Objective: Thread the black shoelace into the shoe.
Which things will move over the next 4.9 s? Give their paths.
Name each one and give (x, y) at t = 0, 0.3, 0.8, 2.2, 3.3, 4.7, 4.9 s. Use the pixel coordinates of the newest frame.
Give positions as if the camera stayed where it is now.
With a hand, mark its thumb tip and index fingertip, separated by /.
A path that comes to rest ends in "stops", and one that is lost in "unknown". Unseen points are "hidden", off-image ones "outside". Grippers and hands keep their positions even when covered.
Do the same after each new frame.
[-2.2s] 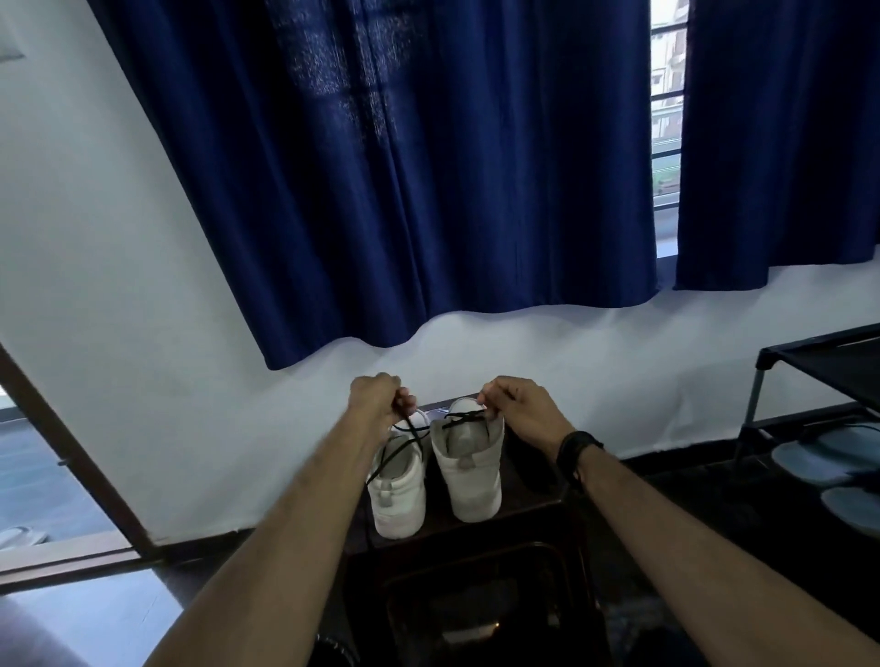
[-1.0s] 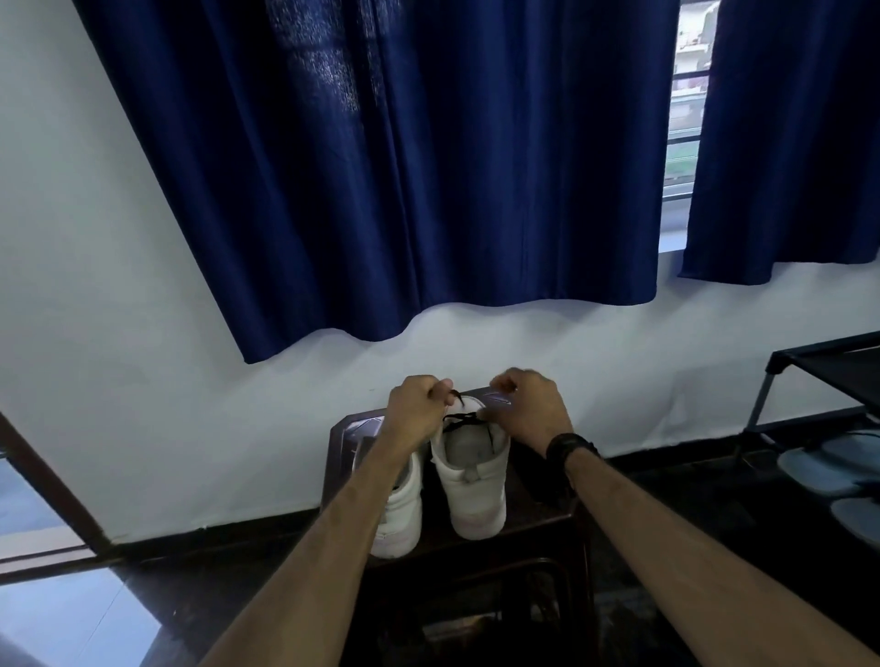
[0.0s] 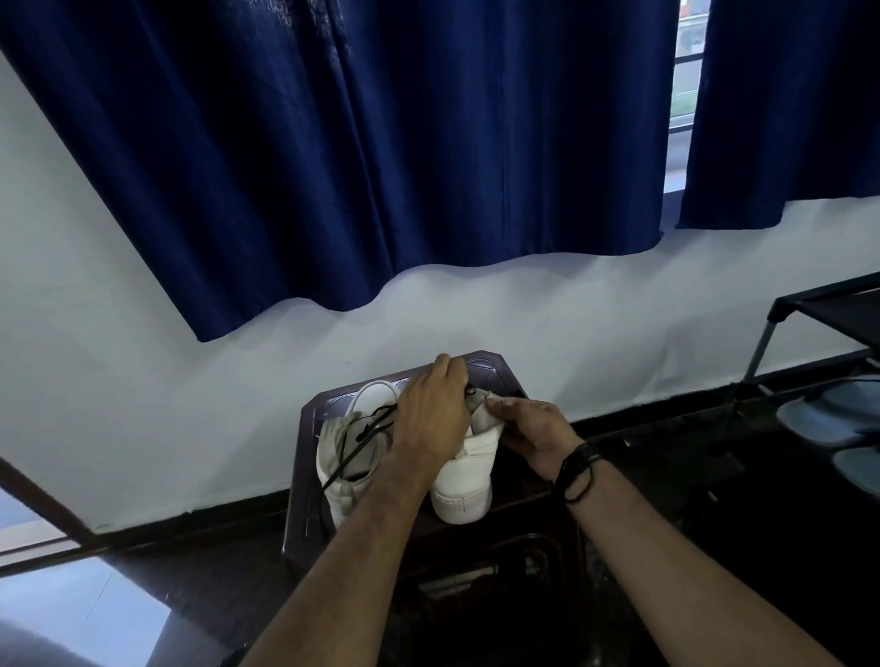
white sneaker with black lacing: (465, 458) (462, 457) (461, 457) (461, 457) (464, 454) (449, 460) (447, 459)
black shoelace: (366, 436) (364, 436) (362, 437) (358, 438) (496, 368) (423, 403) (424, 404)
left hand: (450, 384)/(458, 378) (472, 387)/(465, 398) (463, 394)/(463, 405) (470, 388)/(461, 390) (441, 418)/(430, 381) (416, 407)/(391, 411) (418, 402)/(387, 411)
right hand: (487, 406)/(480, 401) (487, 401)/(477, 402) (488, 402)/(477, 400) (506, 382)/(494, 386) (538, 299)/(518, 310) (443, 405)/(434, 406) (448, 404)/(441, 407)

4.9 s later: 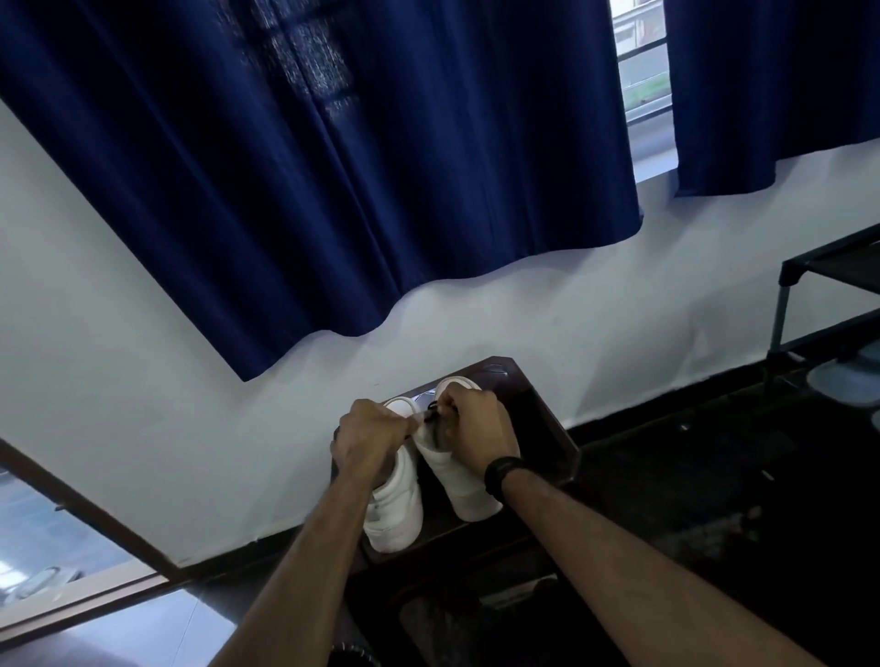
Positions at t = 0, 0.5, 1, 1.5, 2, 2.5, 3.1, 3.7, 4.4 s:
black shoelace: (430, 413) (425, 420) (418, 428) (428, 422) (421, 419) (394, 422) (438, 403) (437, 409) (459, 396)
left hand: (423, 411)/(400, 423) (419, 431)/(415, 429) (428, 425)/(417, 427) (420, 418)/(423, 430) (400, 421)/(412, 433) (332, 393)/(328, 387) (394, 423)/(406, 431) (403, 486)/(398, 513) (428, 415)/(431, 430)
right hand: (452, 410)/(447, 413) (439, 410)/(434, 408) (436, 415)/(439, 414) (435, 415)/(437, 410) (435, 418)/(439, 424) (444, 427)/(448, 410) (477, 386)/(479, 373) (493, 408)/(481, 386) (503, 404)/(491, 389)

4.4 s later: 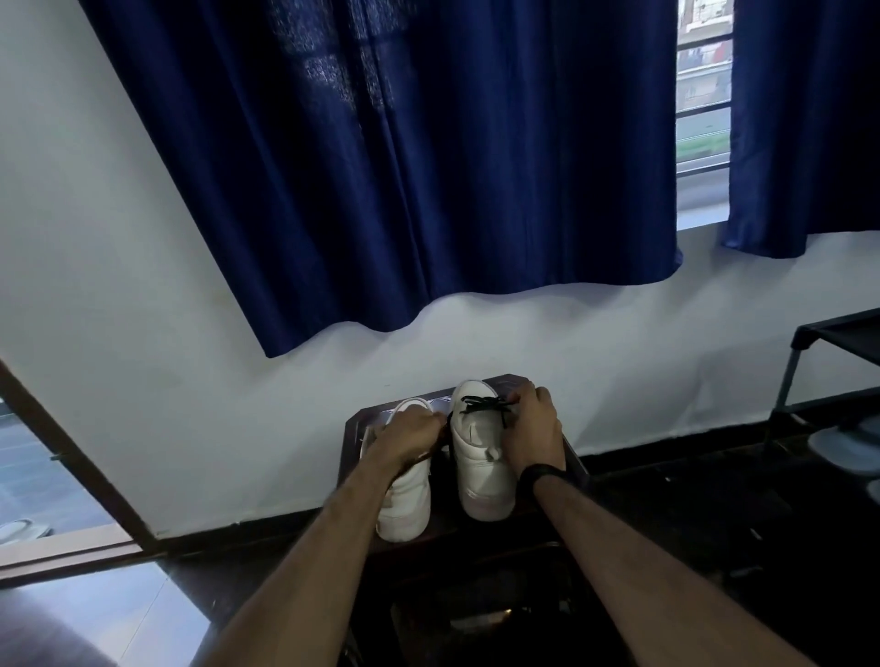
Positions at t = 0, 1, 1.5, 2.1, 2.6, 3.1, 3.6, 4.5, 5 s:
white sneaker with black lacing: (481, 452) (474, 464) (474, 464) (481, 464) (486, 467) stops
black shoelace: (480, 404) (440, 396) (479, 394) (481, 406) (410, 433) (413, 431) (415, 432) stops
left hand: (447, 419)/(445, 434) (431, 363)/(433, 365) (480, 356)/(491, 390) (462, 397)/(467, 409) (487, 397)/(485, 405) (485, 402)/(486, 411) (487, 406)/(486, 412) (493, 408)/(494, 417) (495, 400)/(489, 410)
right hand: (523, 417)/(513, 401) (450, 374)/(430, 411) (477, 370)/(476, 377) (503, 408)/(500, 409) (510, 423)/(502, 419) (495, 416)/(494, 410) (498, 417)/(494, 410) (509, 408)/(503, 408) (513, 408)/(508, 408)

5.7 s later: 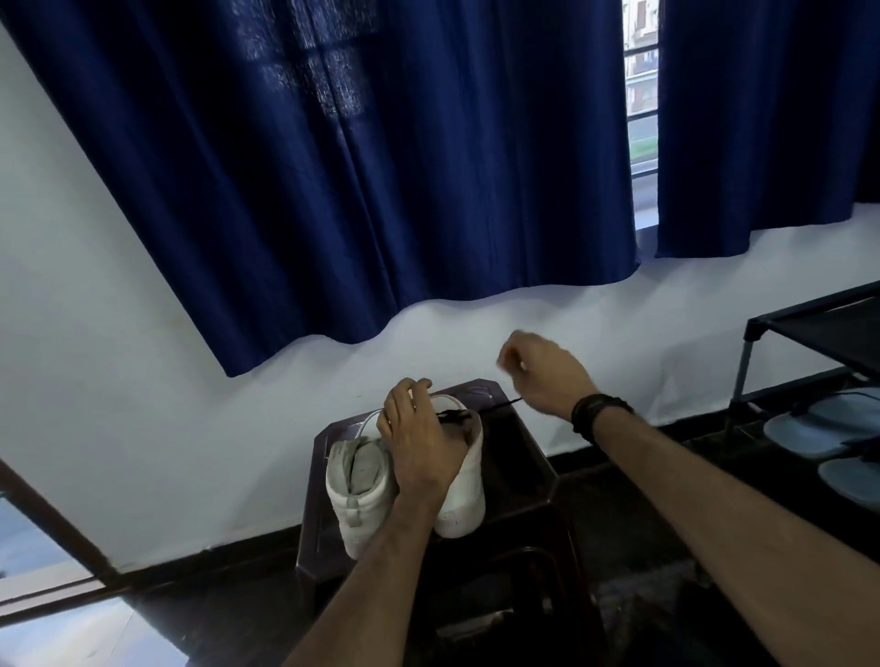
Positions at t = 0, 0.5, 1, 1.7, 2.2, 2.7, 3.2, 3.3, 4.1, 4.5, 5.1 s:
white sneaker with black lacing: (459, 474) (465, 468) (455, 467) (450, 468) (473, 480) (467, 474) (458, 452) stops
black shoelace: (474, 411) (469, 417) (449, 419) (433, 424) (460, 429) (453, 421) (446, 407) (443, 407) (442, 411) (447, 409) (450, 409)
left hand: (475, 416)/(431, 387) (437, 444)/(411, 421) (431, 453)/(427, 434) (379, 403)/(385, 414) (424, 428)/(380, 425) (446, 454)/(425, 444) (430, 435)/(418, 424) (426, 431)/(416, 423) (401, 419)/(402, 403) (437, 428)/(422, 425) (421, 431)/(417, 422)
right hand: (505, 360)/(506, 362) (507, 370)/(495, 391) (494, 381)/(484, 406) (472, 429)/(479, 419) (497, 393)/(486, 395) (471, 385)/(481, 380) (477, 366)/(490, 366) (468, 380)/(472, 378) (478, 415)/(479, 396) stops

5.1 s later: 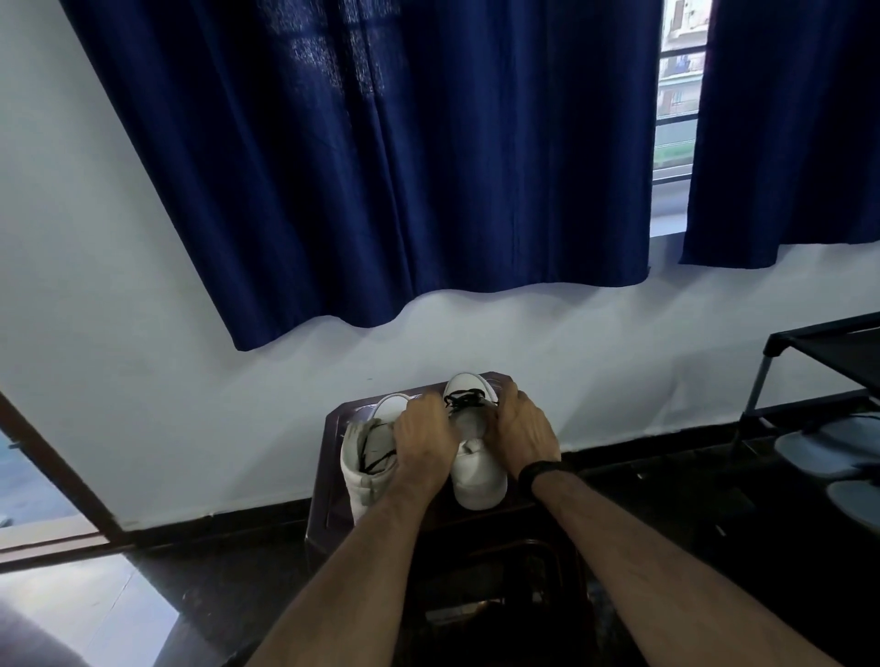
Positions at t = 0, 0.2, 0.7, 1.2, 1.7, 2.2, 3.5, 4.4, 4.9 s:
black shoelace: (466, 399) (467, 399) (462, 398) (463, 392) (464, 384) (464, 378) (465, 376) (460, 381) (454, 387)
left hand: (436, 418)/(433, 409) (443, 418)/(435, 409) (414, 323)/(404, 342) (436, 284)/(418, 293) (452, 265)/(446, 275) (459, 263)/(460, 262) (433, 323)/(431, 308) (472, 365)/(461, 366) (480, 359)/(462, 357)
right hand: (492, 412)/(496, 390) (495, 405)/(498, 390) (489, 364)/(507, 374) (492, 289)/(488, 295) (490, 253)/(475, 229) (468, 240)/(458, 187) (457, 321)/(457, 344) (473, 387)/(467, 339) (462, 368)/(457, 376)

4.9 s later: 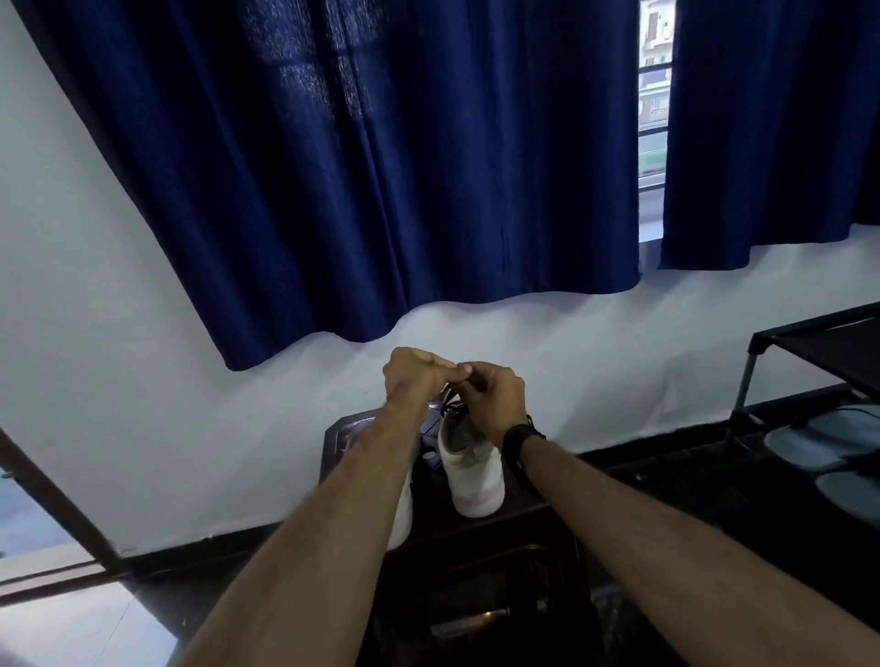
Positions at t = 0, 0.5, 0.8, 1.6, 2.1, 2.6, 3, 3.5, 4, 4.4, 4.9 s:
white sneaker with black lacing: (472, 459) (473, 456) (473, 455) (474, 458) (471, 454) (453, 451) stops
black shoelace: (451, 397) (459, 398) (460, 414) (451, 418) (461, 409) (450, 415) stops
white sneaker without lace: (397, 495) (397, 495) (397, 495) (397, 495) (397, 495) (377, 491) (379, 481) (385, 475) (380, 483) stops
bundled black shoelace: (518, 450) (518, 450) (518, 450) (518, 450) (518, 450) (518, 450) (513, 442) (521, 445) (457, 371) (378, 397) (408, 350)
left hand: (474, 369)/(457, 368) (444, 422)/(439, 432) (448, 438)/(444, 433) (436, 438)/(442, 438) (450, 441)/(450, 440) (395, 429)/(376, 418) (358, 457)/(345, 461) (346, 463)/(339, 465) (376, 425)/(357, 423) (382, 382)/(391, 384) (388, 297)/(408, 305)
right hand: (457, 379)/(453, 387) (456, 388)/(450, 381) (471, 433)/(460, 431) (458, 417)/(467, 421) (456, 436)/(464, 445) (460, 456)/(454, 448) (506, 424)/(508, 418) (542, 456)/(529, 451) (478, 362)/(472, 356) (419, 364)/(420, 362) (383, 280)/(381, 291)

